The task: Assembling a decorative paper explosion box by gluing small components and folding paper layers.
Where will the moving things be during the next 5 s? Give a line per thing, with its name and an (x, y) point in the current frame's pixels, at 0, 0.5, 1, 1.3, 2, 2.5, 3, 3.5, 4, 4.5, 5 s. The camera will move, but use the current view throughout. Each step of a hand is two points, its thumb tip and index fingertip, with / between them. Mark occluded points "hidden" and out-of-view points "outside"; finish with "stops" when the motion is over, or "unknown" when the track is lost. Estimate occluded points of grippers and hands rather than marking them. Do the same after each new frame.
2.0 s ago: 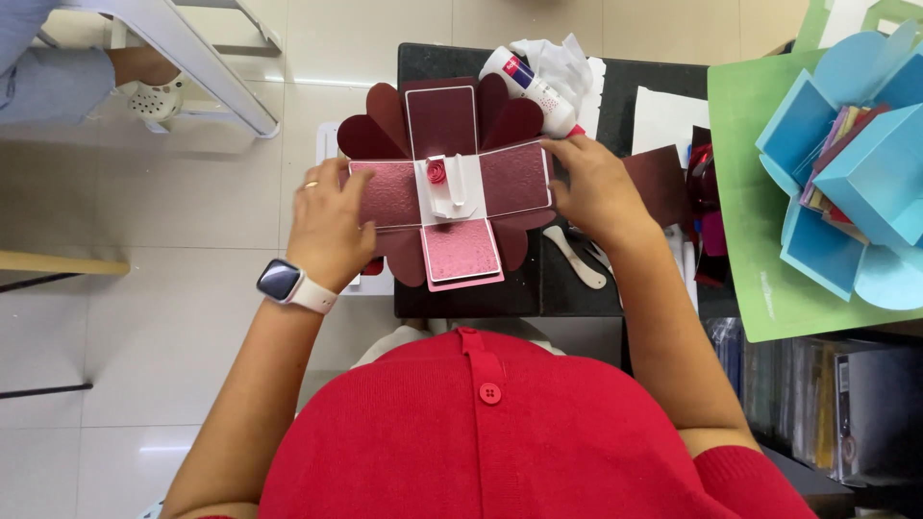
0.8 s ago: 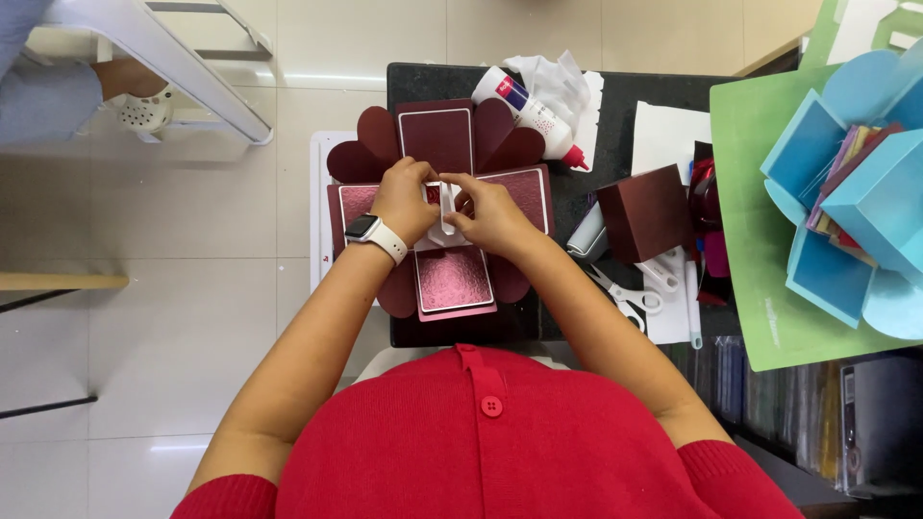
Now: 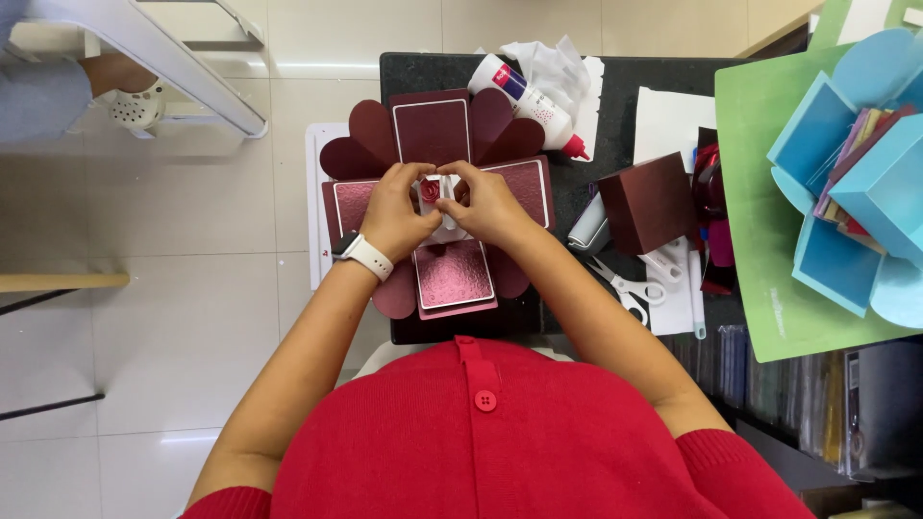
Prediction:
left hand: (436, 211)/(434, 172) (423, 207)/(424, 168) (434, 192)/(431, 174) (431, 195)/(435, 177) (428, 188)/(433, 174) (432, 191)/(431, 175) (432, 185)/(437, 172) (436, 206)/(434, 177) (440, 208)/(437, 177) (438, 209)/(450, 192) (437, 209)/(448, 193)
right hand: (439, 204)/(440, 173) (439, 204)/(430, 174) (439, 204)/(431, 168) (441, 205)/(443, 170) (438, 220)/(435, 167) (438, 221)/(437, 170) (436, 218)/(434, 167) (438, 220)/(436, 171) (446, 220)/(441, 166) (445, 224)/(446, 175) (450, 233)/(450, 186)

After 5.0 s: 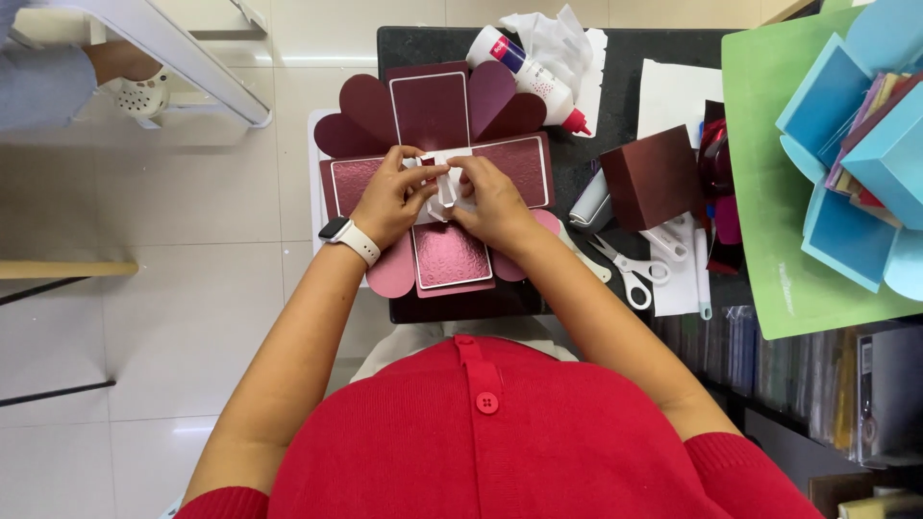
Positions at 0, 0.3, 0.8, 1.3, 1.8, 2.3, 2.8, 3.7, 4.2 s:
left hand: (434, 186)/(445, 169) (436, 186)/(448, 169) (434, 185)/(441, 168) (433, 184)/(450, 166) (434, 182)/(451, 163) (437, 223)/(451, 165) (436, 222)/(452, 165) (447, 208)/(451, 167) (446, 193)/(451, 166)
right hand: (448, 211)/(448, 162) (449, 210)/(446, 157) (446, 215)/(448, 162) (449, 217)/(449, 178) (457, 214)/(456, 201) stops

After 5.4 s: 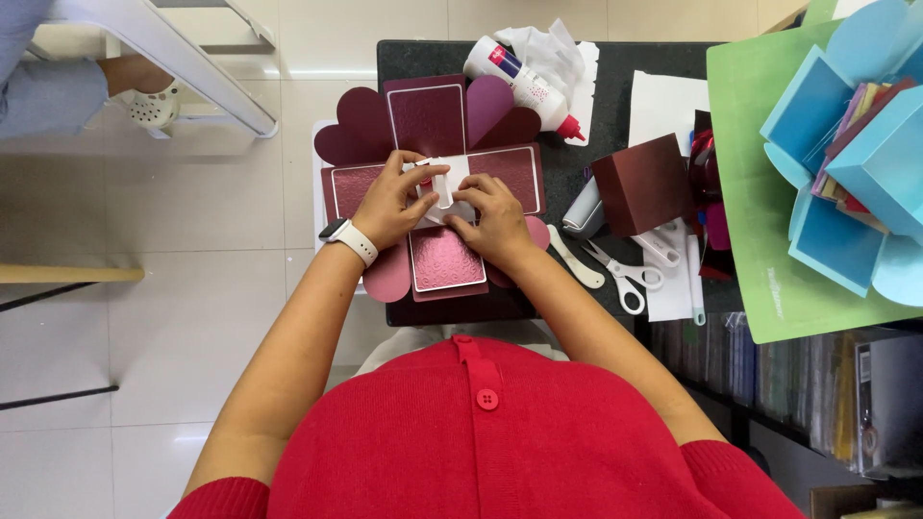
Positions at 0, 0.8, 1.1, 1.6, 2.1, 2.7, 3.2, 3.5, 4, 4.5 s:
folded white paper strip: (427, 190) (424, 192) (423, 193) (424, 197) (422, 197) (420, 192) (400, 208) (397, 215) (420, 227) (435, 229)
left hand: (436, 195)/(448, 169) (437, 195)/(434, 153) (435, 194)/(433, 154) (444, 238)/(433, 156) (444, 228)/(435, 155) (443, 215)/(429, 155) (391, 212)/(376, 163) (386, 219)/(368, 171) (409, 220)/(398, 214) (421, 239)/(413, 218)
right hand: (448, 215)/(453, 199) (446, 215)/(453, 199) (444, 216)/(453, 200) (443, 217)/(453, 200) (445, 218)/(452, 201) (442, 215)/(453, 200) (445, 216)/(453, 199) (454, 205)/(457, 192) (449, 235)/(442, 224) (460, 238)/(455, 221)

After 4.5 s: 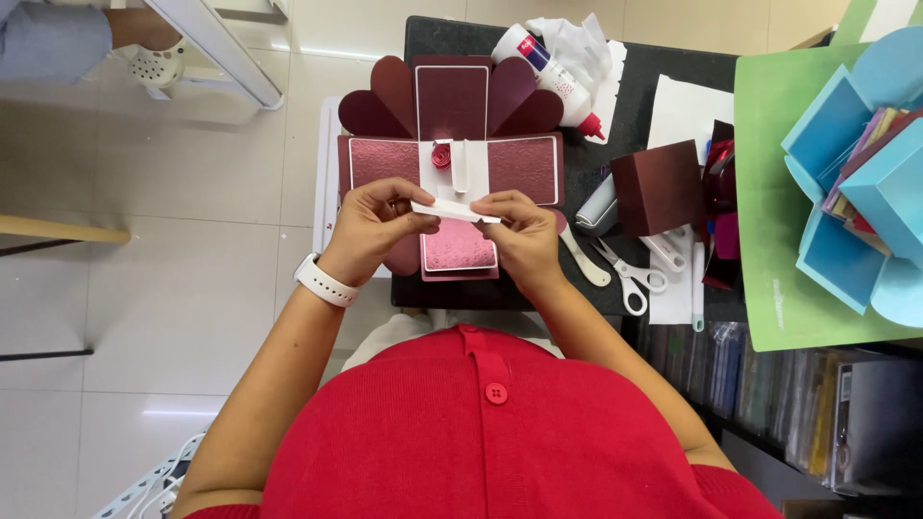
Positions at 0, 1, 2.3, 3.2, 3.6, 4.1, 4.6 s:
folded white paper strip: (454, 211) (453, 196) (445, 237) (453, 261) (450, 247) (420, 223) (412, 220)
left hand: (442, 218)/(435, 196) (448, 196)/(440, 193) (450, 227)/(448, 232) (436, 241)/(443, 219) (424, 217)/(428, 190) (427, 212)/(415, 181) (432, 223)/(407, 181)
right hand: (477, 223)/(474, 205) (462, 214)/(468, 201) (455, 239)/(454, 236) (450, 253)/(453, 249) (455, 243)/(457, 245) (456, 243)/(452, 234) (445, 236)/(443, 230)

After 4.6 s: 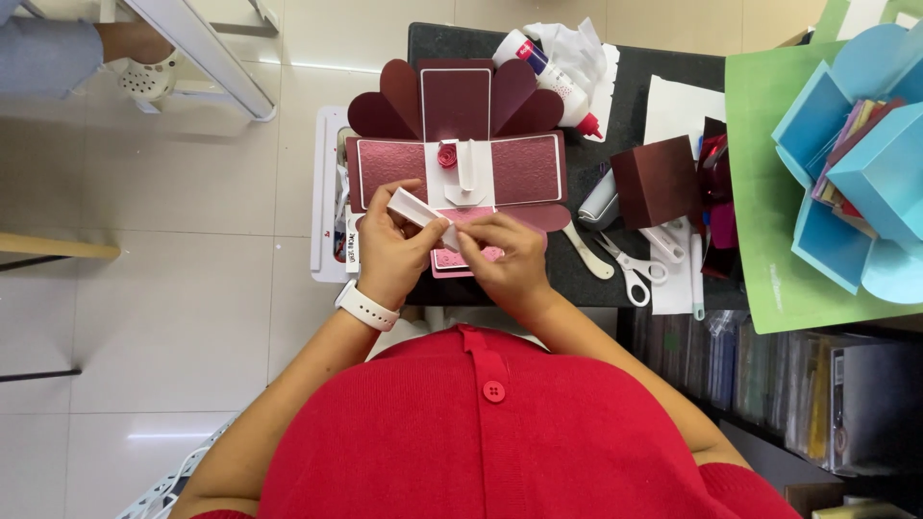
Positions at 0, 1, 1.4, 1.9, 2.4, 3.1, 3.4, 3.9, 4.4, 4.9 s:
folded white paper strip: (424, 218) (447, 230) (434, 224) (437, 228) (435, 229) (447, 205) (445, 206) (449, 207) (430, 164) (430, 168)
left hand: (443, 220)/(417, 180) (467, 227)/(438, 189) (455, 214)/(431, 187) (465, 218)/(449, 202) (464, 224)/(451, 216) (461, 218)/(455, 188) (454, 215)/(452, 192) (452, 212)/(448, 185) (431, 181)/(418, 141) (438, 183)/(426, 148)
right hand: (457, 232)/(455, 226) (471, 223)/(473, 221) (484, 223)/(478, 216) (479, 225)/(479, 217) (473, 237)/(476, 235) (474, 236)/(474, 217) (464, 241)/(469, 216) (475, 218)/(470, 210) (472, 174)/(479, 143) (466, 172)/(465, 147)

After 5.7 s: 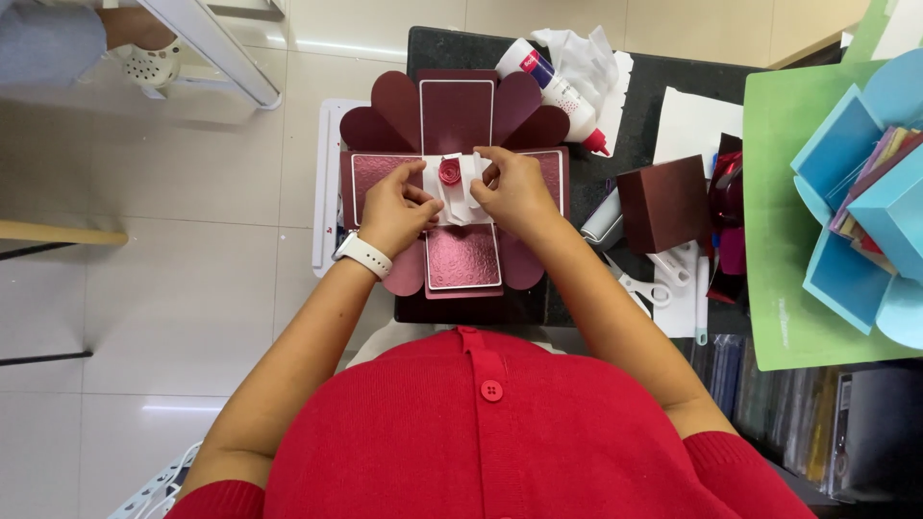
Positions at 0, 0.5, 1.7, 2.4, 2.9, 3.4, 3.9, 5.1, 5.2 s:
left hand: (441, 205)/(427, 164) (466, 244)/(444, 157) (453, 231)/(445, 152) (453, 238)/(451, 153) (451, 234)/(452, 170) (448, 233)/(455, 162) (446, 233)/(454, 170) (447, 199)/(442, 182) (446, 201)/(441, 184)
right hand: (475, 183)/(477, 154) (477, 192)/(478, 163) (459, 189)/(458, 164) (448, 197)/(447, 167) (447, 199)/(451, 159) (450, 197)/(452, 168) (448, 204)/(450, 164) (467, 189)/(464, 160) (465, 191)/(463, 161)

